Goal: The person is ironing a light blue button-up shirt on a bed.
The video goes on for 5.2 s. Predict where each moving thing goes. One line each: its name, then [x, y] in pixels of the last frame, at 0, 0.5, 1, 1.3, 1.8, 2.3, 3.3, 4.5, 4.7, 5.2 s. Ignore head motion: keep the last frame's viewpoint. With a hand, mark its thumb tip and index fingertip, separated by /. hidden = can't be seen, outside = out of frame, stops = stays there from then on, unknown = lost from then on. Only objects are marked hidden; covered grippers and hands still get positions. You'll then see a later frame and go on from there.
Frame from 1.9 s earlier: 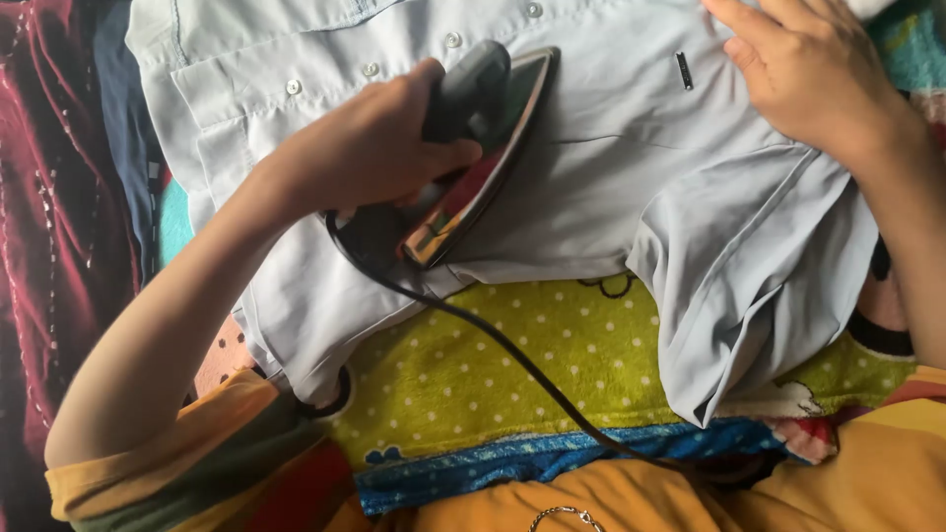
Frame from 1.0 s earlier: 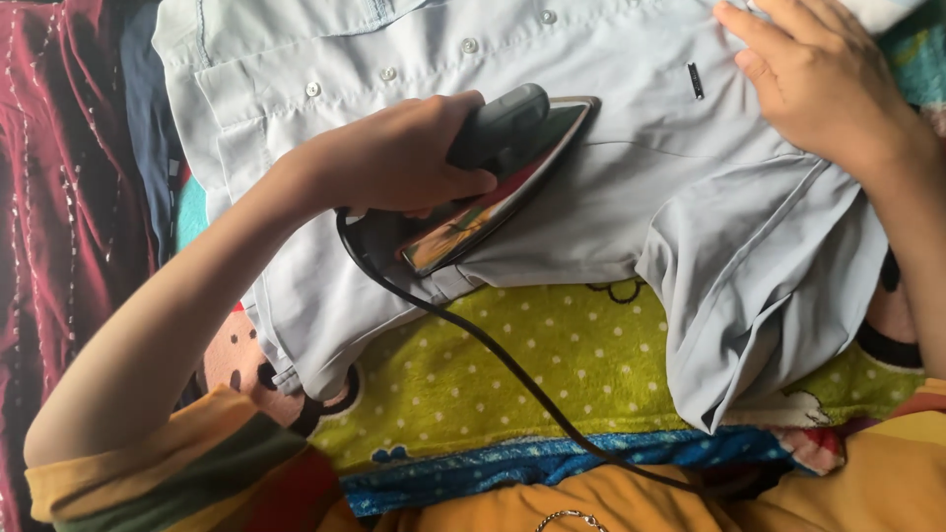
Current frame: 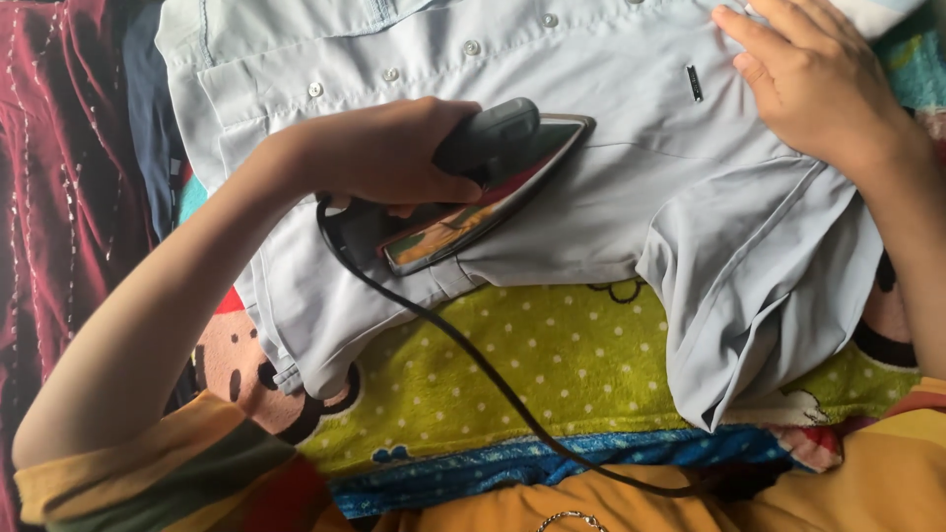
gray corded clothes iron: [466, 188] [540, 169] [453, 205] [542, 193] [487, 206] [498, 170] [601, 137] [595, 118] [595, 157] [553, 160]
left hand: [483, 195]/[465, 168] [549, 177]/[547, 143] [456, 229]/[462, 197] [540, 208]/[546, 178] [486, 227]/[497, 192] [512, 202]/[494, 180] [653, 112]/[656, 100] [330, 225]/[295, 138] [324, 238]/[288, 143] [313, 270]/[273, 145]
right hand: [749, 59]/[736, 26] [749, 60]/[739, 29] [747, 63]/[737, 32] [750, 62]/[741, 31] [750, 70]/[740, 39] [748, 73]/[737, 39] [671, 166]/[672, 70] [529, 138]/[581, 76] [529, 209]/[565, 149] [485, 206]/[522, 142]

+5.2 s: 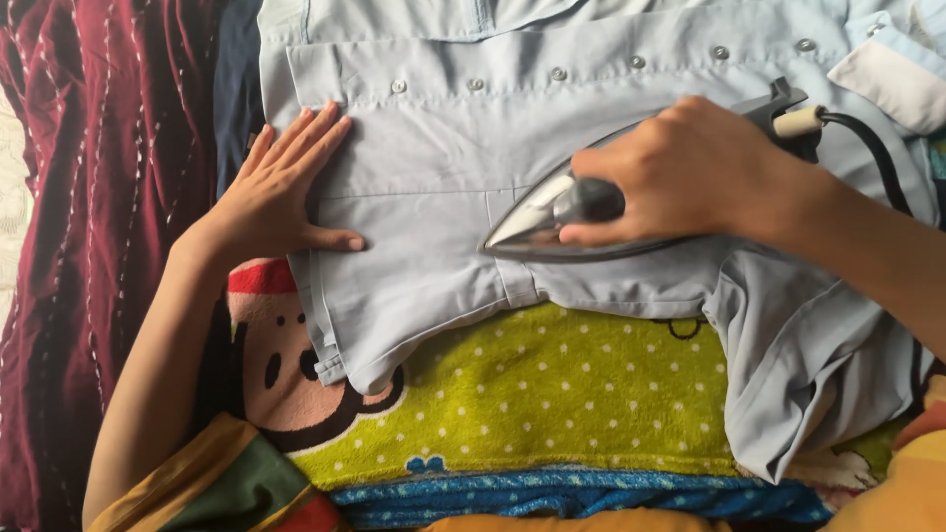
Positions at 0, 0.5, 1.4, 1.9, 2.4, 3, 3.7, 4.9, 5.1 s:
gray corded clothes iron: [646, 189] [589, 190] [505, 159] [582, 167] [494, 159] [602, 178] [597, 180] [510, 167] [506, 166]
left hand: [362, 253]/[343, 117] [355, 261]/[330, 119] [355, 263]/[306, 114] [353, 266]/[299, 114] [349, 225]/[295, 109] [346, 238]/[295, 109] [343, 244]/[327, 129] [343, 247]/[317, 125] [342, 247]/[316, 124]
right hand: [566, 222]/[615, 165] [513, 223]/[558, 166] [429, 159]/[478, 106] [502, 153]/[557, 104] [412, 158]/[460, 107] [528, 179]/[578, 131] [518, 177]/[574, 129] [424, 166]/[471, 116] [423, 164]/[472, 115]

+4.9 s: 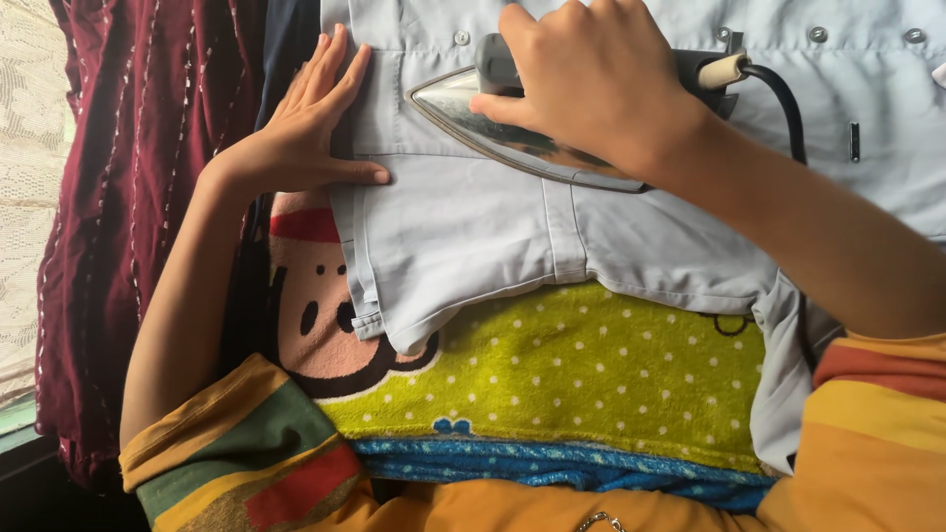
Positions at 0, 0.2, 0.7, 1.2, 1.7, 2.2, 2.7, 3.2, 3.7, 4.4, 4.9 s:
gray corded clothes iron: [573, 115] [569, 114] [570, 109] [670, 133] [605, 146] [579, 148] [593, 126] [748, 188] [599, 134] [555, 120] [779, 105]
right hand: [479, 106]/[538, 52] [478, 104]/[540, 51] [476, 99]/[534, 45] [571, 139]/[639, 85] [527, 155]/[583, 101] [496, 157]/[551, 99] [510, 113]/[568, 58] [680, 218]/[739, 180] [516, 134]/[579, 80] [478, 111]/[526, 53] [699, 106]/[776, 53]

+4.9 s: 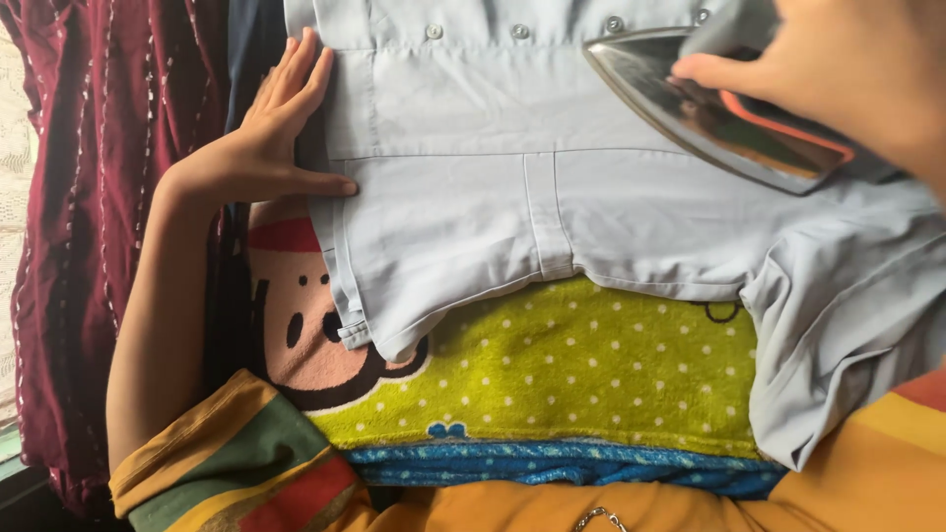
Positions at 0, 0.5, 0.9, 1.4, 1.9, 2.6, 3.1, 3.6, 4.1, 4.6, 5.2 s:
gray corded clothes iron: [754, 89] [736, 165] [637, 124] [610, 120] [580, 113] [605, 147] [570, 149] [549, 151] [539, 143] [532, 131] [534, 135]
right hand: [674, 93]/[748, 36] [661, 190]/[736, 139] [551, 122]/[620, 64] [517, 110]/[577, 50] [496, 104]/[552, 41] [519, 170]/[579, 111] [493, 189]/[535, 120] [474, 200]/[513, 129] [451, 186]/[495, 119] [437, 145]/[477, 81] [448, 173]/[488, 109]

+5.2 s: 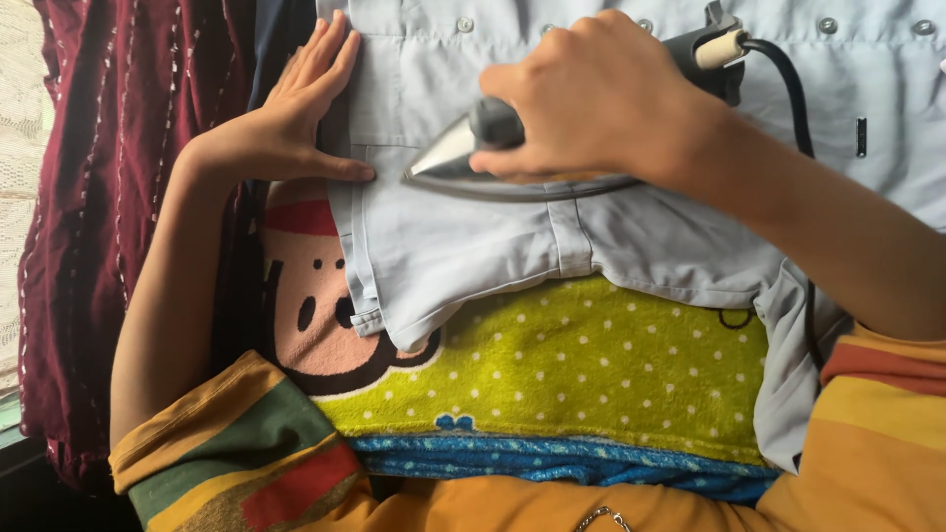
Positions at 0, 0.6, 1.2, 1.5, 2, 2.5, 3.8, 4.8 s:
gray corded clothes iron: [569, 130] [633, 112] [586, 110] [597, 110] [732, 153] stops
right hand: [480, 163]/[525, 101] [544, 99]/[604, 44] [498, 96]/[562, 43] [511, 90]/[573, 42] [647, 159]/[714, 110] [644, 157]/[722, 105] [646, 158]/[729, 110] [647, 162]/[730, 109]

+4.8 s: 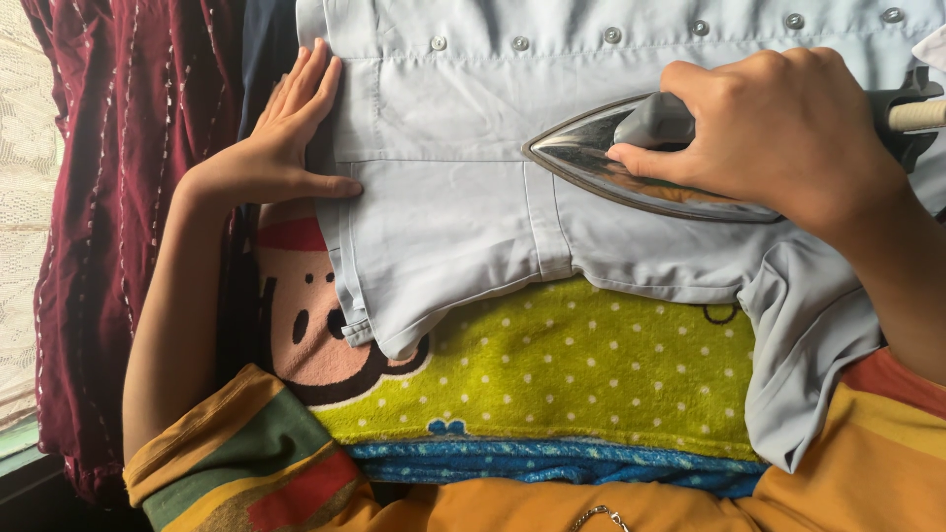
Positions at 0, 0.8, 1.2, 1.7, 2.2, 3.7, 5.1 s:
gray corded clothes iron: [705, 154] [715, 154] [647, 153] [620, 146] [596, 144] [786, 171] [769, 149]
right hand: [623, 162]/[699, 108] [628, 160]/[707, 112] [552, 160]/[607, 109] [529, 146]/[592, 92] [503, 138]/[562, 90] [682, 202]/[763, 149] [669, 149]/[758, 111]

